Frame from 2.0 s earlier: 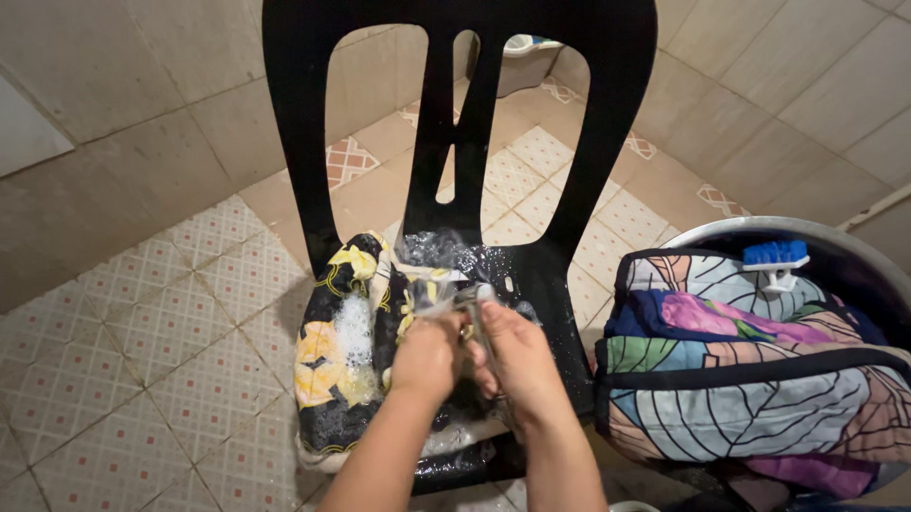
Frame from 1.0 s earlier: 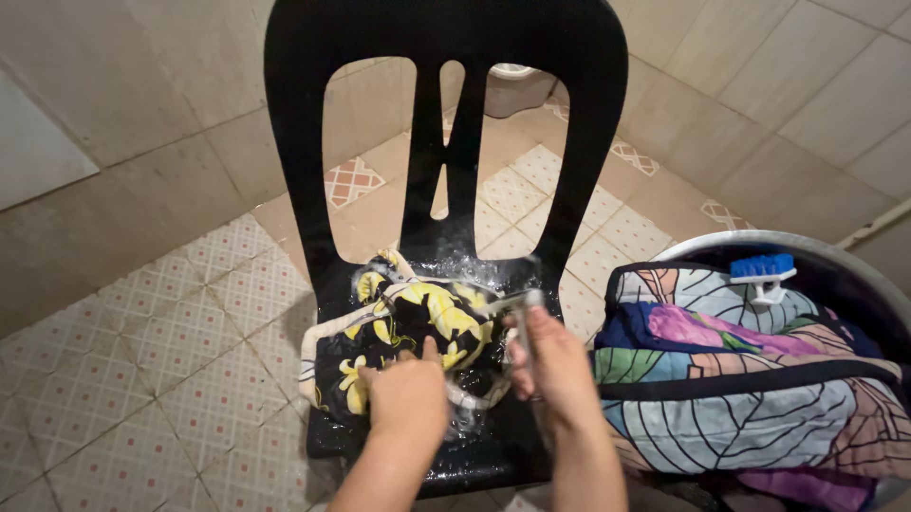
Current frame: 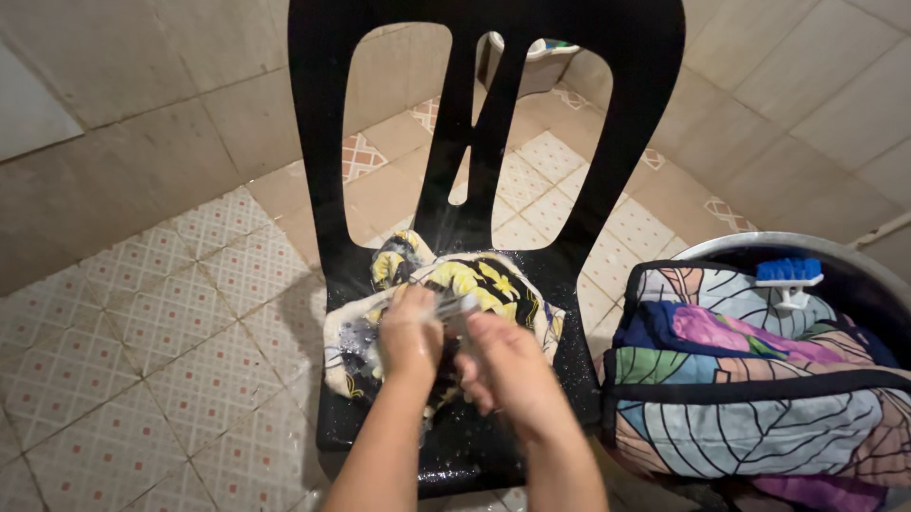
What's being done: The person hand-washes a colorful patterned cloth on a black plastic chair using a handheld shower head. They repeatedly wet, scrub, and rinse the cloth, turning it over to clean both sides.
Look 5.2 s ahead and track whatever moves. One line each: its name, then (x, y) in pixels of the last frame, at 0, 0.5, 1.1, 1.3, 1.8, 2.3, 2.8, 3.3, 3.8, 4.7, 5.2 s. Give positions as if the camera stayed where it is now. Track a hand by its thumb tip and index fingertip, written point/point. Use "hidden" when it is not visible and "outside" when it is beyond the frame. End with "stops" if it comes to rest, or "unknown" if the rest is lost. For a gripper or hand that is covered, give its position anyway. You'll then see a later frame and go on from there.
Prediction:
colorful patterned cloth: (441, 313) (456, 323) (420, 333) (418, 335) (426, 336) (487, 347) (437, 327) (425, 323) (428, 322) (430, 329) (454, 342)
chrome handheld shower head: (464, 327) (570, 317) (441, 343) (495, 321) (514, 323) (621, 317) (552, 317) (523, 321) (505, 333) (537, 326) (563, 319)
left hand: (430, 296)/(433, 297) (496, 279)/(471, 273) (437, 365)/(385, 335) (456, 359)/(384, 331) (468, 367)/(425, 330) (514, 307)/(492, 298) (378, 290)/(372, 261) (499, 359)/(450, 305) (472, 321)/(449, 310) (502, 303)/(468, 298) (403, 252)/(386, 259)
right hand: (477, 317)/(453, 334) (590, 295)/(556, 307) (453, 321)/(428, 339) (503, 301)/(477, 320) (525, 300)/(497, 322) (656, 296)/(603, 301) (566, 296)/(531, 312) (541, 301)/(508, 317) (523, 312)/(495, 333) (553, 307)/(524, 326) (582, 305)/(548, 316)

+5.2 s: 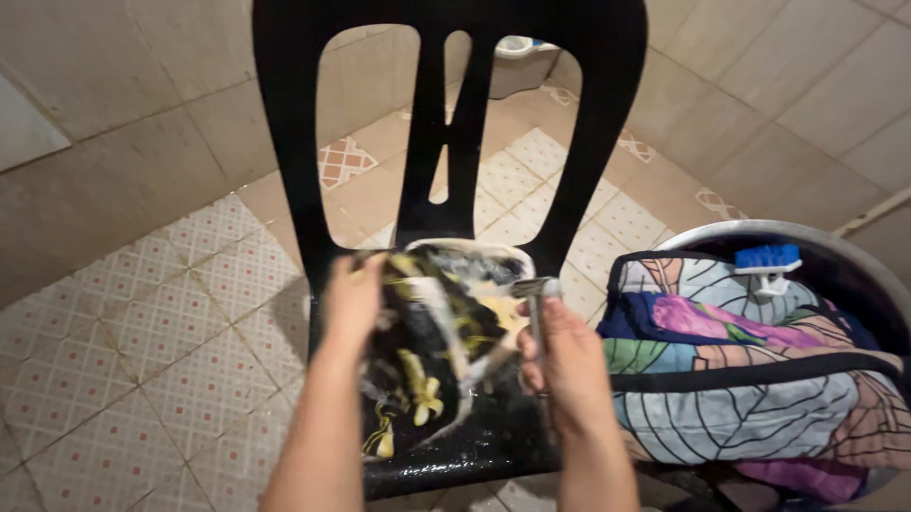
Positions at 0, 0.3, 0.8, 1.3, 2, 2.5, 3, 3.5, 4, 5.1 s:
colorful patterned cloth: (434, 341) (440, 334) (439, 329) (454, 336) (434, 353) (435, 350) (435, 356) (453, 342) (411, 312) (411, 316)
chrome handheld shower head: (537, 316) (529, 318) (538, 317) (552, 313) (482, 320) (524, 319) (536, 314) (572, 308) (513, 315) (528, 324)
left hand: (379, 254)/(364, 261) (473, 302)/(461, 299) (481, 322)/(481, 314) (422, 263)/(430, 265) (395, 284)/(391, 296) (457, 326)/(427, 266) (465, 303)/(435, 291) (418, 230)/(415, 252) (345, 319)/(304, 309) (482, 354)/(485, 337)
right hand: (555, 300)/(523, 313) (546, 296)/(514, 314) (555, 299)/(524, 316) (573, 296)/(537, 307) (494, 302)/(466, 324) (538, 295)/(508, 312) (556, 293)/(521, 309) (598, 286)/(557, 299) (531, 292)/(498, 312) (545, 302)/(517, 322)

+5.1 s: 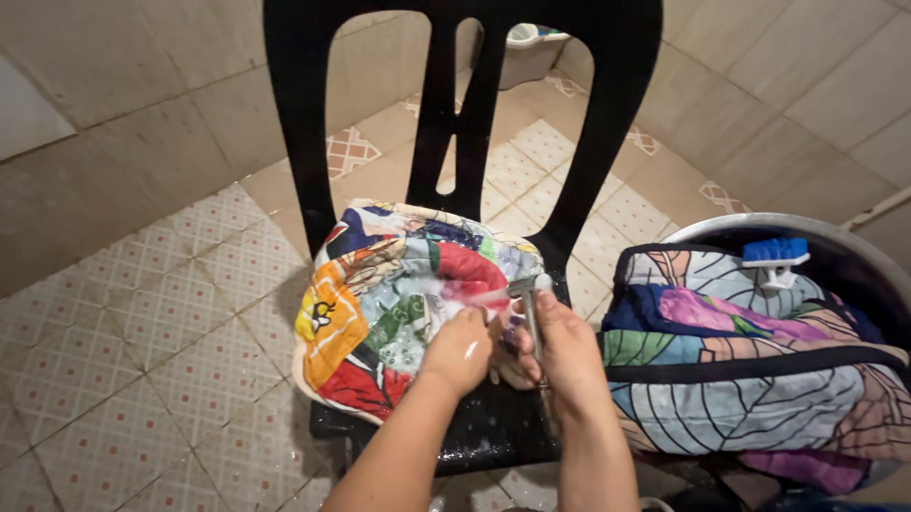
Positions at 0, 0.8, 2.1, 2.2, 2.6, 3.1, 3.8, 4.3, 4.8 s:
colorful patterned cloth: (413, 306) (408, 314) (428, 330) (426, 334) (396, 329) (407, 329) (447, 341) (463, 336) (466, 318)
chrome handheld shower head: (531, 313) (539, 310) (473, 316) (441, 318) (444, 324) (407, 344) (534, 305) (485, 316) (439, 341)
left hand: (482, 344)/(486, 328) (503, 321)/(496, 328) (338, 315)/(292, 303) (340, 343)/(289, 346) (288, 296)/(272, 277) (294, 298)/(276, 278) (459, 314)/(446, 267) (443, 303)/(447, 293) (445, 294)/(453, 291)
right hand: (548, 292)/(520, 312) (555, 291)/(524, 311) (489, 291)/(462, 322) (452, 304)/(430, 332) (454, 312)/(430, 334) (416, 327)/(399, 356) (551, 280)/(518, 298) (496, 300)/(473, 320) (449, 324)/(433, 353)

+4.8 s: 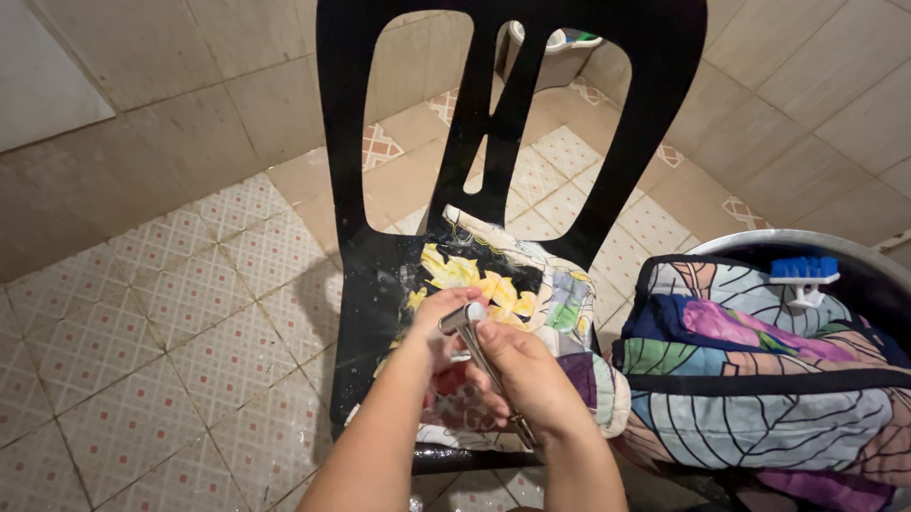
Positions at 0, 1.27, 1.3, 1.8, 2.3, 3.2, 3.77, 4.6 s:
colorful patterned cloth: (491, 320) (480, 334) (481, 334) (451, 332) (442, 336) (465, 346) (448, 363) (449, 352)
chrome handheld shower head: (473, 341) (538, 312) (532, 312) (573, 308) (547, 300) (601, 296) (481, 310) (513, 296)
left hand: (471, 295)/(479, 291) (441, 295)/(449, 283) (442, 293)/(451, 282) (316, 285)/(293, 262) (374, 303)/(311, 262) (472, 249)/(449, 250) (398, 311)/(369, 323) (391, 277)/(398, 284)
right hand: (484, 325)/(466, 353) (553, 291)/(525, 315) (552, 292)/(524, 316) (600, 284)/(557, 300) (571, 281)/(525, 293) (631, 279)/(590, 285) (502, 288)/(476, 307) (527, 278)/(498, 297)

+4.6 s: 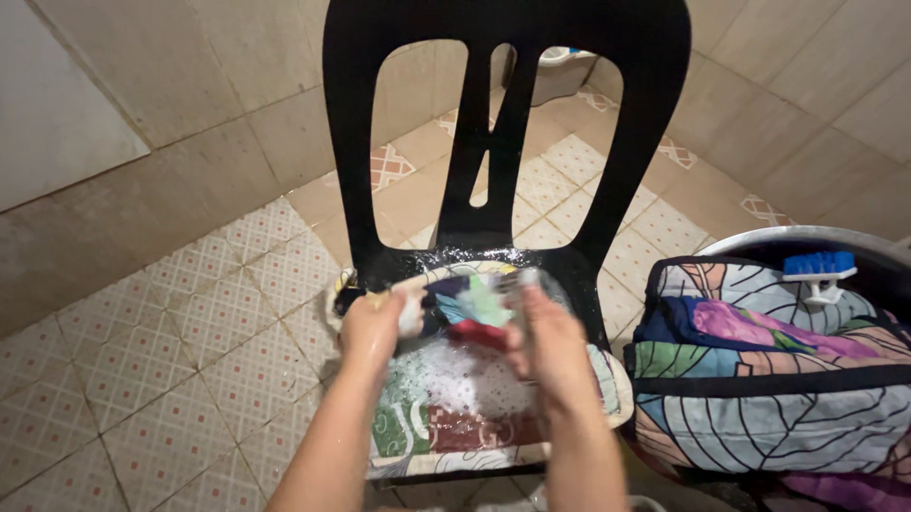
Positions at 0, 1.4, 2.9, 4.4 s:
colorful patterned cloth: (463, 363) (438, 322) (433, 321) (397, 338)
chrome handheld shower head: (518, 306) (529, 305) (500, 306) (469, 310)
left hand: (404, 291)/(411, 298) (449, 328)/(411, 289) (392, 290)/(387, 290) (414, 348)/(374, 307)
right hand: (531, 288)/(505, 307) (541, 288)/(509, 305) (523, 286)/(487, 304) (479, 292)/(450, 313)

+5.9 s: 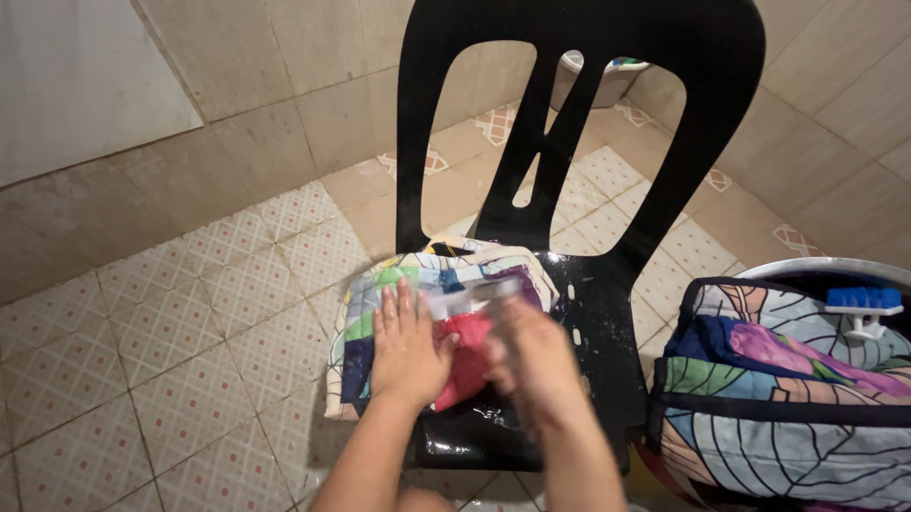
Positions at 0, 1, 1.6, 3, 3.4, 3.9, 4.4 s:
colorful patterned cloth: (434, 327) (444, 323) (559, 314) (480, 299) (475, 301) (481, 296) (483, 283)
chrome handheld shower head: (498, 313) (536, 332) (688, 317) (594, 316) (629, 325) (663, 318) (479, 317)
left hand: (455, 334)/(417, 288) (457, 393)/(438, 316) (544, 298)/(541, 285) (411, 297)/(380, 268) (559, 324)/(534, 294) (566, 241)/(560, 235) (340, 286)/(310, 281)
right hand: (511, 300)/(485, 315) (557, 322)/(529, 336) (717, 303)/(664, 309) (614, 297)/(574, 311) (655, 307)/(611, 317) (700, 303)/(644, 309) (496, 310)/(472, 321)

